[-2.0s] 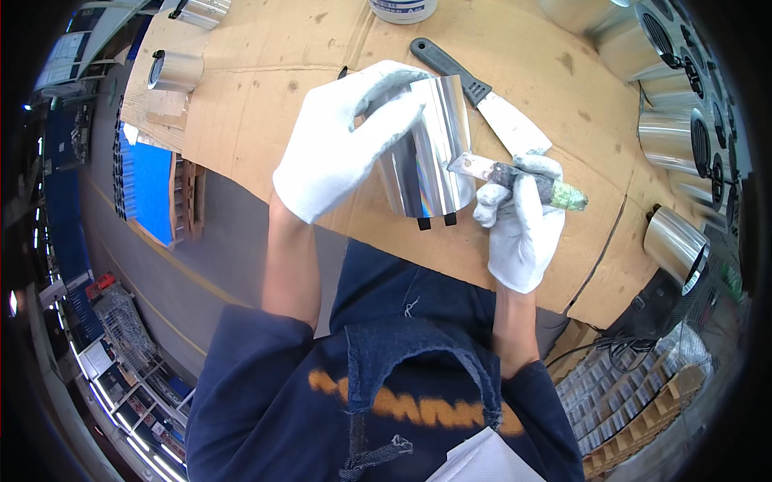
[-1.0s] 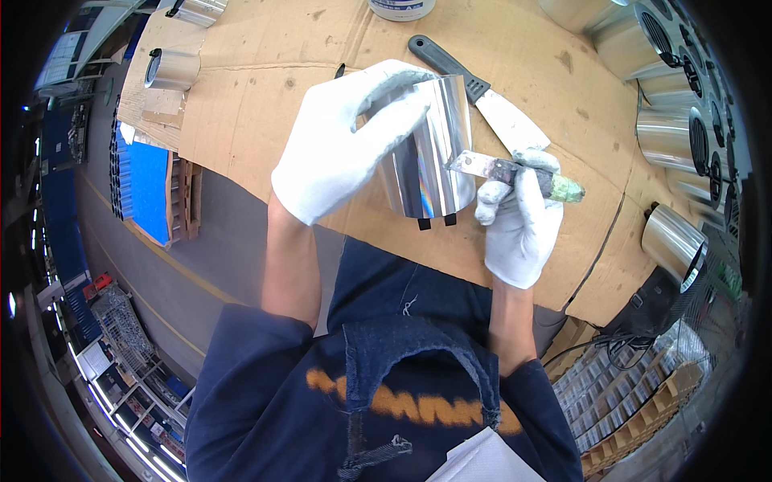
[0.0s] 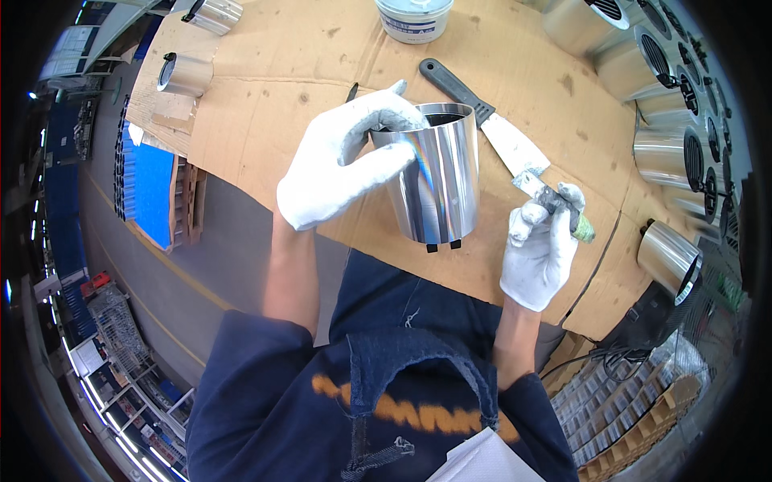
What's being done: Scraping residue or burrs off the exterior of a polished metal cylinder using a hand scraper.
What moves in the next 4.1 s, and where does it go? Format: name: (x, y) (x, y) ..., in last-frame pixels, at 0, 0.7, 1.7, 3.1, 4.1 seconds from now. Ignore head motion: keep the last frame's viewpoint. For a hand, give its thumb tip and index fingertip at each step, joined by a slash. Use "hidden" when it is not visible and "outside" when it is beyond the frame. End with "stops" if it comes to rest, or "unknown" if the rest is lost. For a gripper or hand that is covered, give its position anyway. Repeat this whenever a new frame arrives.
polished metal cylinder: (431, 176) (432, 172) (435, 159) stops
hand scraper with green taped handle: (552, 202) (562, 204) (557, 221) (516, 177) (516, 183)
left hand: (409, 155)/(417, 130) (414, 152)/(408, 130) (453, 102)/(442, 96) (479, 126)/(452, 100) (475, 124)/(448, 99)
right hand: (567, 221)/(566, 188) (572, 218)/(574, 190) (577, 216)/(553, 206) (539, 162)/(509, 154) (537, 169)/(513, 162)

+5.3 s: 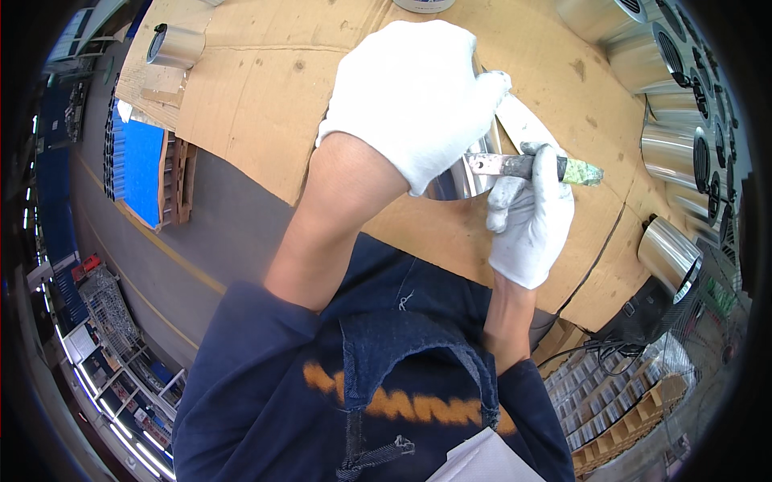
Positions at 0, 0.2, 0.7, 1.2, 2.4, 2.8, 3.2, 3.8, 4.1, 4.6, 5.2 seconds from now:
hand scraper with green taped handle: (531, 166) (531, 166) (557, 180) (525, 171) (529, 171) (528, 171) (524, 172) (523, 175) (525, 177) (524, 177) (529, 172)
left hand: (455, 96)/(479, 75) (455, 97)/(480, 76) (456, 94)/(477, 72) (452, 96)/(474, 72) (456, 94)/(473, 72) (454, 93)/(474, 72) (457, 88)/(473, 70) (489, 95)/(492, 78) (484, 94)/(501, 80) (467, 93)/(503, 80) (491, 91)/(482, 86)
right hand: (550, 154)/(521, 145) (550, 154)/(522, 145) (580, 184)/(556, 168) (550, 178)/(542, 159) (552, 176)/(547, 160) (546, 176)/(543, 159) (544, 179)/(540, 162) (535, 180)/(534, 161) (540, 181)/(539, 164) (541, 182)/(540, 163) (550, 181)/(545, 164)

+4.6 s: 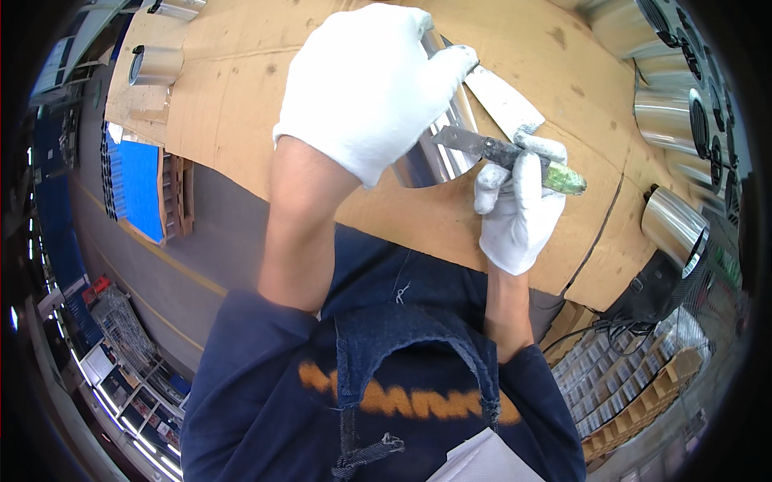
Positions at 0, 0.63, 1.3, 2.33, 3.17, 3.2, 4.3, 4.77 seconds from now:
polished metal cylinder: (421, 114) (411, 123) (409, 122) (415, 118) (411, 120) (411, 120) (387, 134) (387, 134)
hand scraper with green taped handle: (507, 154) (512, 149) (513, 151) hidden (508, 153) (511, 152) (498, 178) (486, 179)
left hand: (432, 74)/(469, 54) (449, 65)/(439, 62) (455, 72)/(444, 53) (429, 78)/(461, 52) (455, 77)/(466, 47) (453, 78)/(462, 48) (375, 89)/(356, 93) (374, 83)/(355, 93)

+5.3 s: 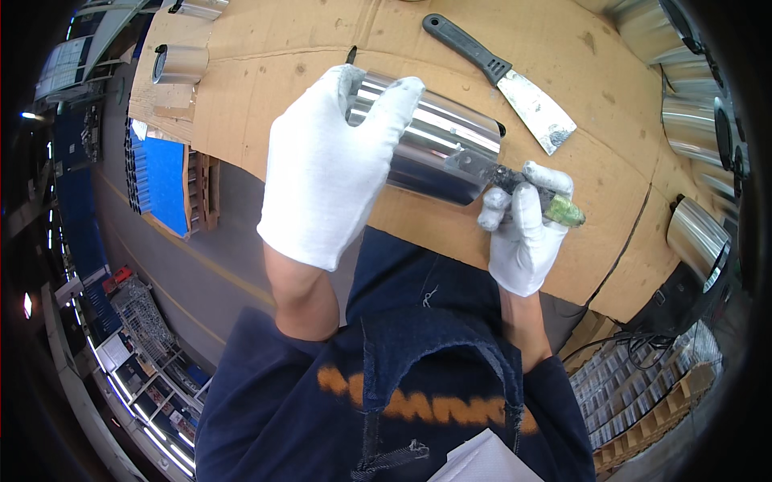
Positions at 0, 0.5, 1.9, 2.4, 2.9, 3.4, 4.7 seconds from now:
polished metal cylinder: (423, 140) (424, 139) (428, 137) (441, 124) (426, 132) (419, 135) (425, 134)
hand scraper with green taped handle: (515, 183) (516, 180) (598, 184) (615, 202) (614, 208) (520, 202) (613, 170)
left hand: (413, 89)/(387, 101) (414, 90)/(387, 102) (426, 95)/(401, 90) (464, 58)/(453, 62) (335, 6)/(424, 68) (330, 27)/(412, 73) (400, 85)/(402, 90)
right hand: (519, 192)/(527, 170) (527, 186)/(529, 165) (612, 198)/(613, 175) (638, 213)/(633, 187) (624, 224)/(627, 204) (455, 213)/(514, 206) (619, 171)/(620, 155)

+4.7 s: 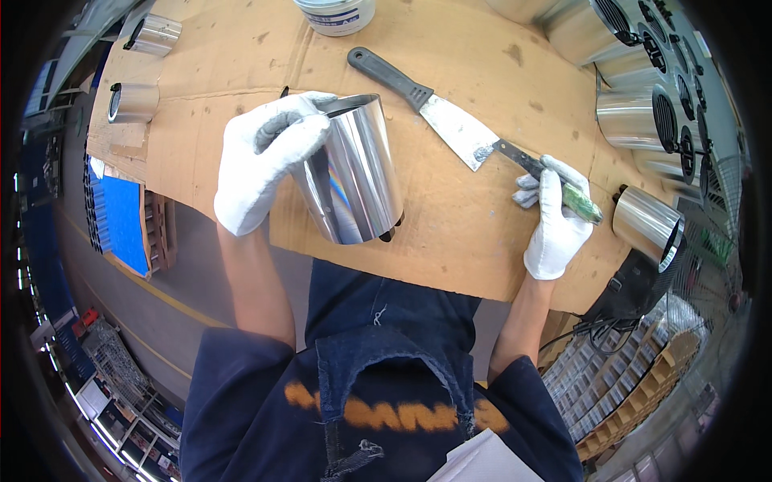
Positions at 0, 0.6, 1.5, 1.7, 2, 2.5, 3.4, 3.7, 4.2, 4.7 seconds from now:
hand scraper with green taped handle: (544, 175) (539, 175) (472, 167) (443, 163) (447, 164) (450, 165) (448, 159) (446, 160) stops
left hand: (321, 128)/(325, 130) (321, 130)/(324, 135) (328, 123)/(337, 110) (332, 127)/(342, 110) (334, 129)/(343, 112) (337, 129)/(345, 113) (337, 129)/(346, 112) (336, 129)/(344, 112) (343, 129)/(351, 117) (344, 132)/(350, 117)
right hand: (549, 175)/(550, 159) (542, 175)/(543, 159) (499, 157)/(474, 140) (466, 155)/(445, 138) (464, 152)/(447, 140) (454, 155)/(446, 138) (453, 148)/(447, 127) (454, 155)/(438, 134) (450, 152)/(448, 131) (463, 149)/(445, 139)

